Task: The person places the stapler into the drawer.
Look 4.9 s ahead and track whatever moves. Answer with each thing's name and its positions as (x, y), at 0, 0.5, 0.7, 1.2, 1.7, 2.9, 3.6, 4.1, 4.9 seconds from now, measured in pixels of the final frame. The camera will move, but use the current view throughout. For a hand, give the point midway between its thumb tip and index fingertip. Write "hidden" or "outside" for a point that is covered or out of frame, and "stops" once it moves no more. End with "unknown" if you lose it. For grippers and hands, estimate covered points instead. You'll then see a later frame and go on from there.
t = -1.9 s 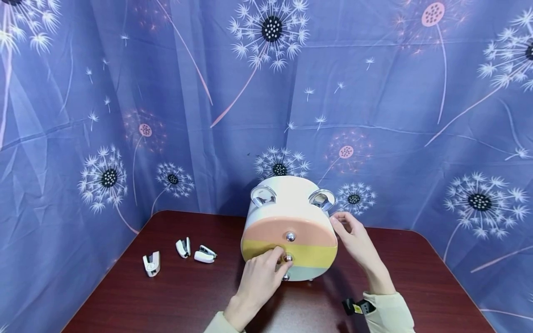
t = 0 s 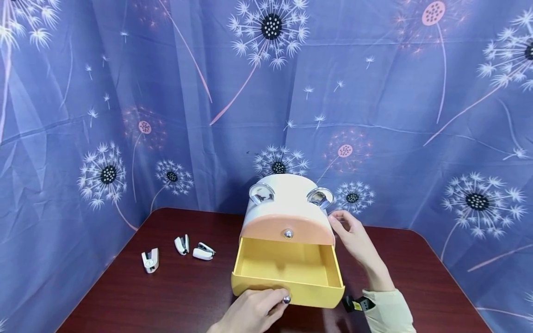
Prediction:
white mini stapler: (203, 252) (203, 252) (203, 252) (203, 252) (203, 252) (208, 251) (213, 241) (220, 233) (244, 235)
left hand: (290, 302) (290, 316) (290, 318) (219, 271) (212, 241) (207, 252) (216, 245) (223, 236) (247, 239)

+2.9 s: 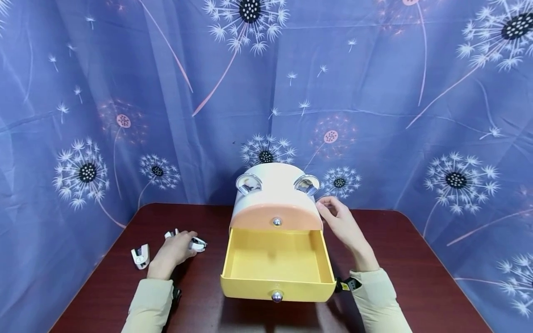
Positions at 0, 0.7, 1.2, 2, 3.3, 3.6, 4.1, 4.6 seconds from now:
white mini stapler: (197, 244) (202, 235) (208, 226) (230, 228) (307, 261) (309, 269) (309, 274) (308, 274)
left hand: (198, 245) (206, 238) (212, 229) (235, 231) (310, 260) (312, 270) stops

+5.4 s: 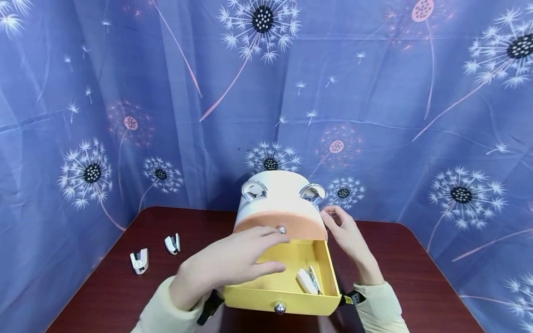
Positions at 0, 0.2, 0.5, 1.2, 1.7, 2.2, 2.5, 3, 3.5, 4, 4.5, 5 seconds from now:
pale pink mini stapler: (139, 262) (139, 262) (139, 262) (139, 262) (139, 262) (147, 255) (148, 257) (151, 260) (160, 245) (168, 233) (197, 230) (249, 246)
left hand: (291, 254) (258, 248) (213, 243) (161, 247) (155, 251) (148, 258) (147, 259) (152, 259) (161, 240) (171, 226) (204, 225) (257, 244)

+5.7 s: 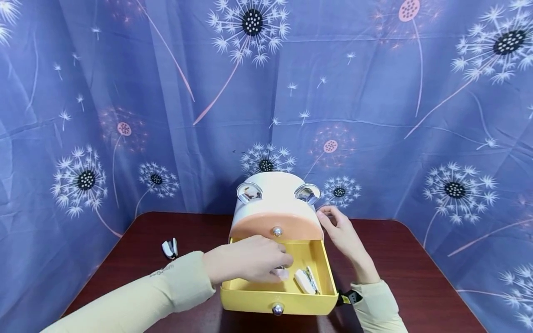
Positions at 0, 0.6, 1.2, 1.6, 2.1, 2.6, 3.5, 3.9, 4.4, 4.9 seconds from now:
left hand: (284, 273) (289, 281) (289, 281) (291, 281) (283, 264) (251, 246) (193, 228) (183, 236) (178, 240) (175, 248)

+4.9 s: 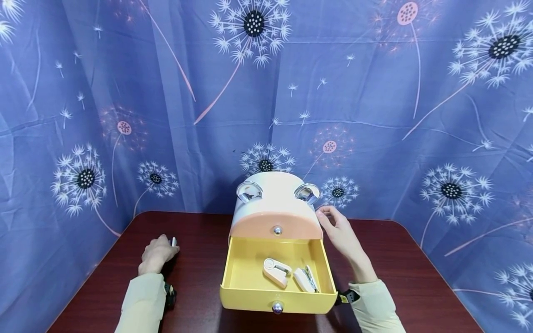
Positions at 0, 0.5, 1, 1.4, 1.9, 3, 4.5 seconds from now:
white mini stapler: (172, 243) (174, 239) (177, 223) (190, 219) (222, 231) (253, 269) (251, 281)
left hand: (174, 248) (175, 242) (181, 222) (195, 214) (230, 228) (259, 269) (259, 279)

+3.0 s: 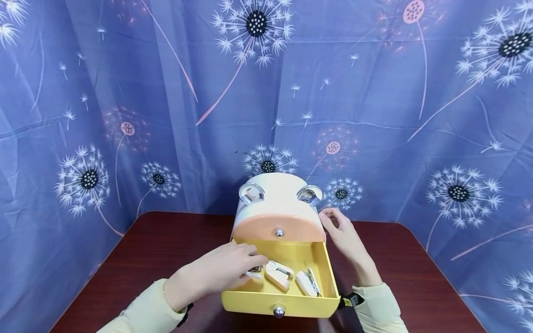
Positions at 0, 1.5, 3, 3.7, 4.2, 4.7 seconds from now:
yellow drawer with silver knob: (280, 279) (280, 279) (280, 279) (280, 278) (280, 276) (279, 265)
white mini stapler: (254, 273) (252, 284) (252, 276) stops
left hand: (261, 271) (261, 281) (288, 311) (278, 316) (280, 307) (280, 281)

